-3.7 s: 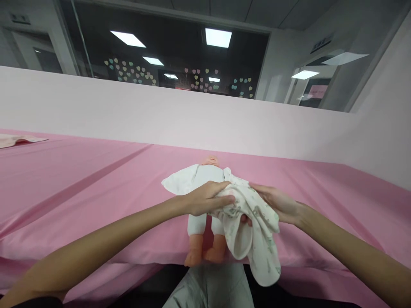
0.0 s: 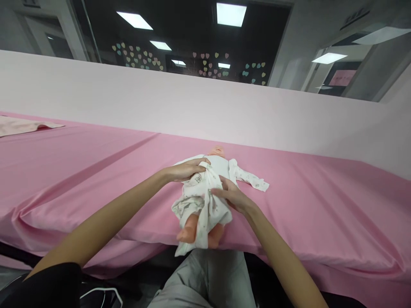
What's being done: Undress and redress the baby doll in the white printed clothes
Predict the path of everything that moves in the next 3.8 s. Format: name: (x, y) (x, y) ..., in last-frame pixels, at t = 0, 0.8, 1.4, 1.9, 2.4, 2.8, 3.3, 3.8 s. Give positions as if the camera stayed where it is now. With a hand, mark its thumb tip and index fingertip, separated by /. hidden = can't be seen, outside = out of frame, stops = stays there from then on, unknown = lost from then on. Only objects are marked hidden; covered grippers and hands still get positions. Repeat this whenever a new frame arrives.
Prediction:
white printed baby pants: (201, 204) (202, 202) (203, 199) (204, 197) (204, 200) (203, 199) (200, 202) (208, 217)
left hand: (208, 173)/(210, 172) (209, 180)/(210, 182) (212, 176)/(217, 173) (210, 175)/(213, 174) (210, 178)/(216, 176) (210, 187)/(214, 181) (206, 185)/(203, 186) (207, 211)/(211, 214)
right hand: (209, 193)/(207, 186) (212, 175)/(209, 171) (217, 178)/(210, 173) (217, 190)/(209, 182) (213, 192)/(212, 184) (239, 195)/(233, 183) (222, 216)/(210, 201) (216, 191)/(218, 185)

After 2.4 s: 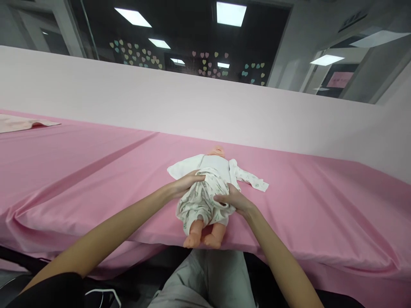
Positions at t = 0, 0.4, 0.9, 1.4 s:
white printed baby pants: (204, 200) (204, 200) (201, 202) (209, 217)
left hand: (211, 178)/(217, 176) (211, 187)/(214, 181) (207, 185)/(203, 186) (208, 211)/(212, 214)
right hand: (214, 192)/(212, 184) (239, 195)/(233, 183) (222, 216)/(211, 201) (216, 191)/(218, 185)

